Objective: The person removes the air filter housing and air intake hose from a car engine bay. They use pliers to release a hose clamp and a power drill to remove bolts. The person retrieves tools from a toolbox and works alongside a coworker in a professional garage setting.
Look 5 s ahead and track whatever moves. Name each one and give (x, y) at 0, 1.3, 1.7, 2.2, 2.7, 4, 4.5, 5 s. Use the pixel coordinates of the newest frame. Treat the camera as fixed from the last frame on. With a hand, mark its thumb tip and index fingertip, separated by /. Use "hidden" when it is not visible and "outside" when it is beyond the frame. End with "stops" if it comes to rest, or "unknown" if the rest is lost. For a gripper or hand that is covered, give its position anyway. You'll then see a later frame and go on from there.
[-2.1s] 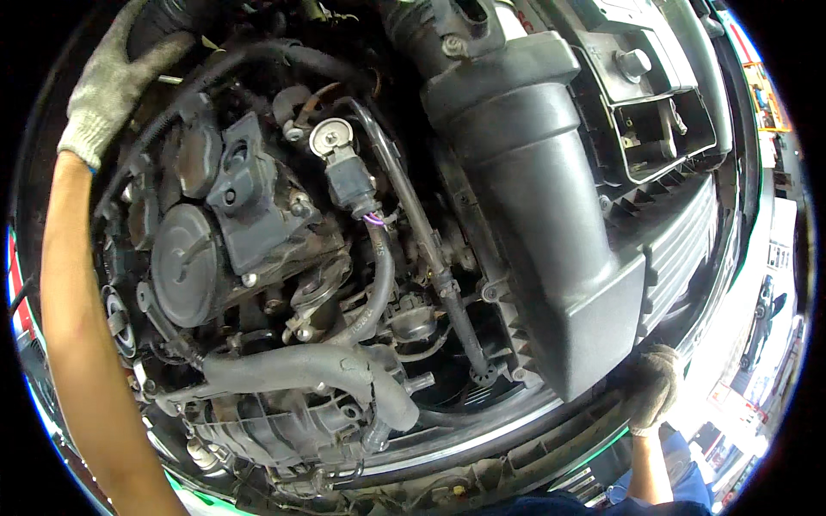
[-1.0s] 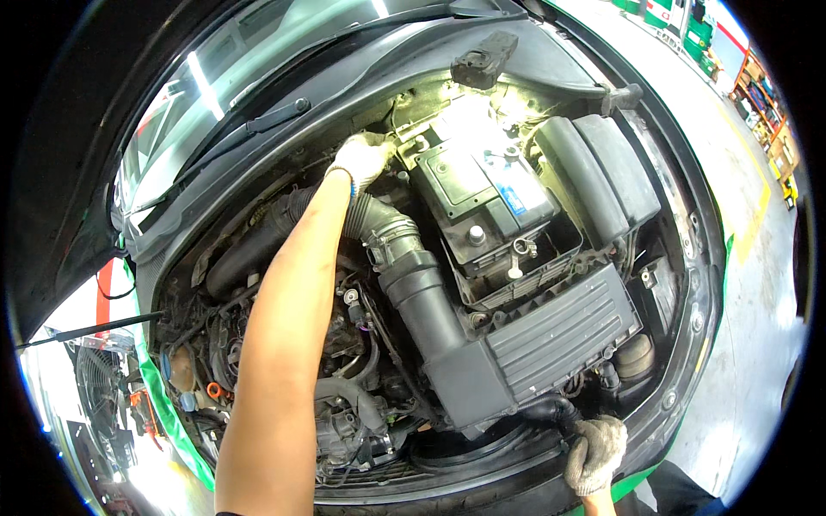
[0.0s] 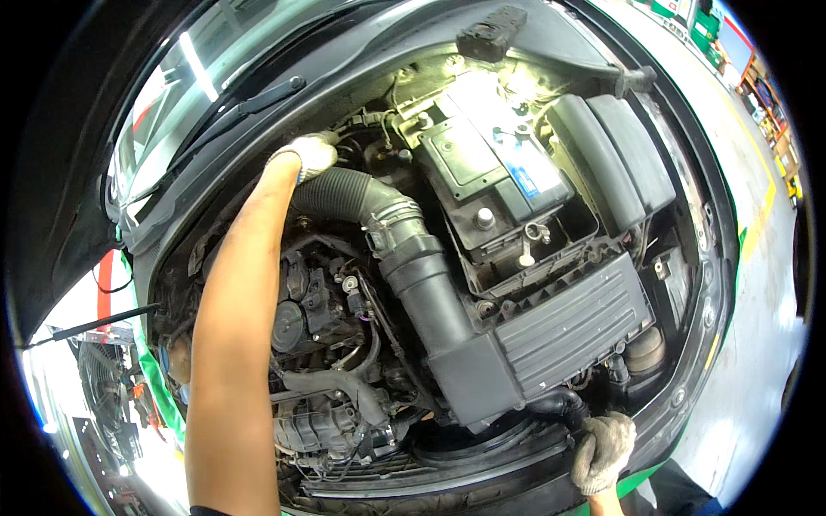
thin black rubber hose: (346, 144) (365, 118) (379, 117) (405, 199) (351, 152) (351, 189) (361, 190) (352, 186)
left hand: (334, 156)/(337, 140) (342, 121)/(357, 111) (338, 100)/(359, 97) (442, 314)/(460, 276) (350, 194)/(361, 166) (361, 226)/(346, 197) (374, 217)/(361, 253) (383, 234)/(366, 247)
right hand: (589, 441)/(591, 425) (590, 441)/(592, 425) (590, 440)/(592, 424) (589, 439)/(591, 423) (589, 439)/(590, 424) (592, 433)/(592, 421) (585, 437)/(584, 429) (385, 273)/(395, 233)

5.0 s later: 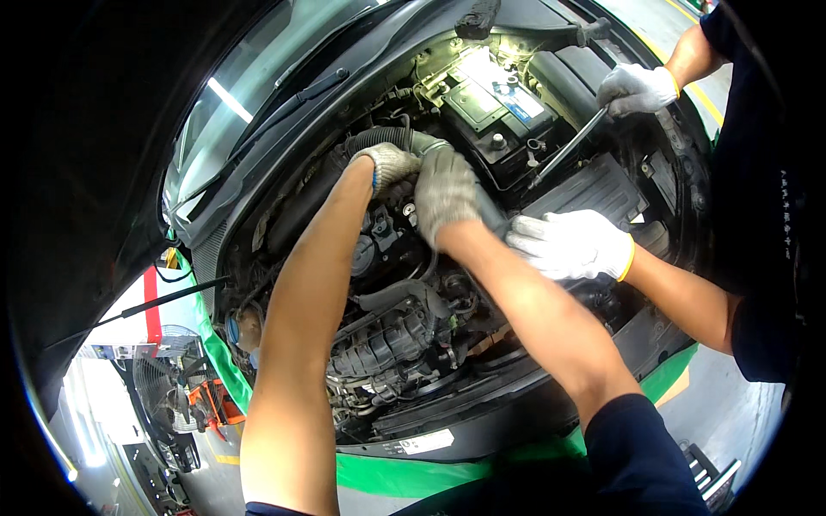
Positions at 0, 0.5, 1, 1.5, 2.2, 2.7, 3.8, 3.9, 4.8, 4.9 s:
thin black rubber hose: (407, 133) (413, 135) (411, 132) (413, 123) (411, 116) (404, 115) (410, 114) (404, 114) hidden hidden
left hand: (433, 164)/(421, 176) (437, 166)/(432, 174) (417, 152)/(420, 170) (418, 131)/(416, 144) (412, 139)/(411, 150) (402, 122)/(407, 133) (407, 115)/(402, 133) (404, 118)/(397, 133) (410, 149)/(412, 124) (413, 152)/(419, 123)
right hand: (440, 187)/(443, 158) (444, 192)/(458, 155) (446, 185)/(455, 152) (449, 174)/(455, 153) (443, 174)/(448, 158) (445, 172)/(448, 160) (446, 164)/(451, 156) (443, 164)/(448, 156) stops

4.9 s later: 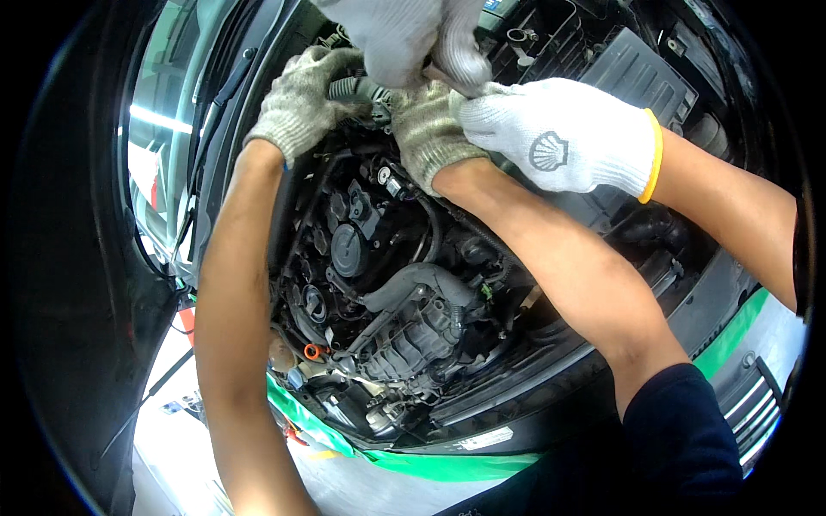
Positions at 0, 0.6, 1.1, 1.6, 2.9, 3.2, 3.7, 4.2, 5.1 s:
thin black rubber hose: hidden hidden (356, 88) (349, 106) hidden hidden hidden hidden hidden
left hand: (355, 109)/(350, 71) (350, 86)/(354, 77) (348, 73)/(352, 71) (358, 82)/(358, 77) (397, 71)/(384, 60) (400, 71)/(381, 66) (383, 61)/(371, 65) (338, 98)/(331, 85) (463, 433)/(428, 430)
right hand: (408, 114)/(400, 98) (413, 137)/(406, 90) (417, 134)/(412, 90) (392, 132)/(394, 104) (420, 149)/(411, 88) (419, 150)/(411, 86) (418, 144)/(410, 90) (415, 153)/(410, 94) (600, 425)/(599, 413)

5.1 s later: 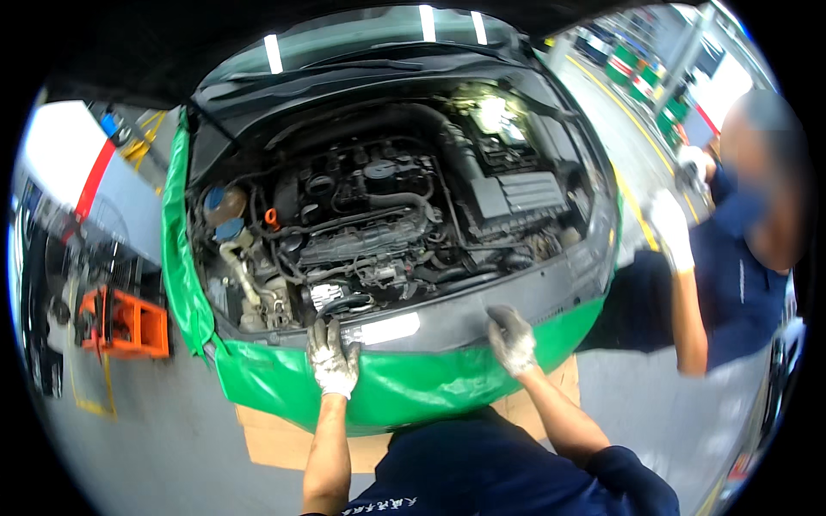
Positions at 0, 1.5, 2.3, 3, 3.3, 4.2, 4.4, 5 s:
tool cabinet drawer with silver handle: hidden outside outside (569, 507) (569, 499) (562, 493) stops
copper multi-prong torch tool: hidden hidden hidden outside outside (570, 515) outside (537, 515)
left hand: (354, 349)/(334, 322) outside/(365, 513) (396, 506)/(385, 506) (463, 463)/(450, 459) (452, 489)/(439, 485) (454, 506)/(443, 503) (454, 501)/(445, 499) (457, 500)/(447, 496)
right hand: (494, 322)/(494, 311) outside outside outside outside (528, 509)/(531, 514) (524, 512)/(527, 515) (539, 505)/(542, 505)

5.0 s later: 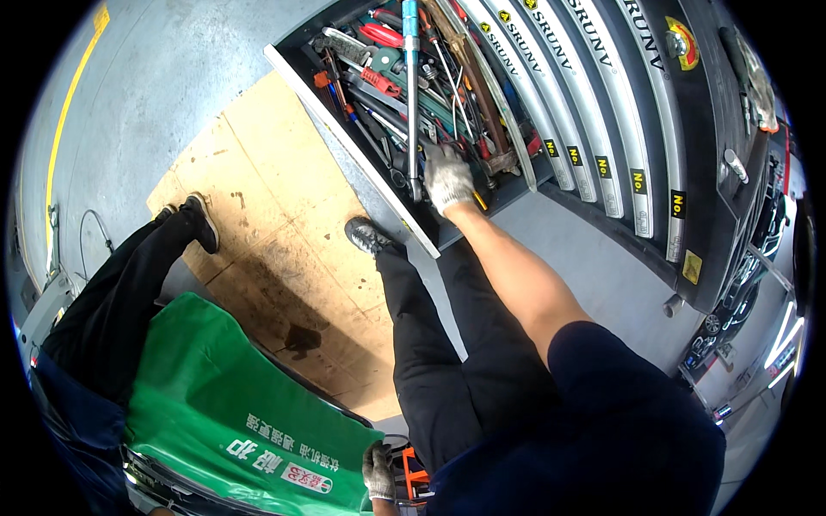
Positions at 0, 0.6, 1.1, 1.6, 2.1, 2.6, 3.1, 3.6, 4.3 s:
red-handled hose clamp pliers: (383, 35) (383, 35) (383, 35) (383, 35) (383, 35) (383, 35) (383, 35) (383, 35) (390, 15)
torque wrench with blue handle: (412, 99) (412, 99) (412, 99) (412, 99) (412, 99) (412, 99) (412, 99) (405, 105) (422, 119)
copper multi-prong torch tool: (448, 191) (444, 209) (430, 217) (436, 218) (443, 220) stops
left hand: (376, 450)/(379, 443) (376, 444)/(379, 438) (376, 446)/(380, 439) (371, 446)/(375, 440) (374, 448)/(377, 441) (371, 445)/(375, 439) (376, 443)/(379, 438) (385, 455)/(388, 446) (437, 268)/(418, 258)
right hand: (431, 165)/(431, 151) (442, 158)/(443, 157) (441, 193)/(441, 191) (430, 182)/(439, 180) (441, 176)/(452, 169) (434, 154)/(441, 144) (431, 133)/(441, 114) (405, 75)/(406, 64) (391, 14)/outside

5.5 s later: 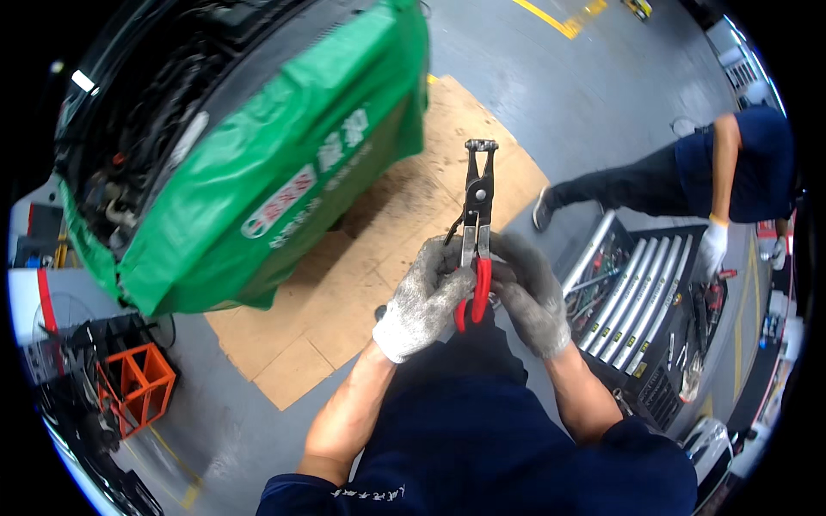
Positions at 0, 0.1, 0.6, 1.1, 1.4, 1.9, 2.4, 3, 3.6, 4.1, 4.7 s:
red-handled hose clamp pliers: (476, 235) (419, 232) (176, 214) (159, 74) (128, 84) (95, 116) (102, 93) (136, 2) (144, 25) (151, 16) (168, 24)
left hand: (468, 276)/(466, 256) (409, 284)/(409, 255) (199, 275)/(176, 225) (152, 166)/(135, 146) (128, 148)/(116, 133) (98, 148)/(91, 131) (113, 122)/(123, 116) (117, 14)/(121, 12) (125, 38)/(121, 34) (127, 21)/(131, 25) (126, 15)/(135, 10)
right hand: (500, 291)/(497, 247) (419, 294)/(424, 237) (223, 262)/(219, 207) (188, 69)/(185, 72) (154, 80)/(150, 78) (112, 123)/(112, 99) (115, 67)/(120, 59) outside outside (144, 13)/(145, 12) (149, 16)/(151, 16)

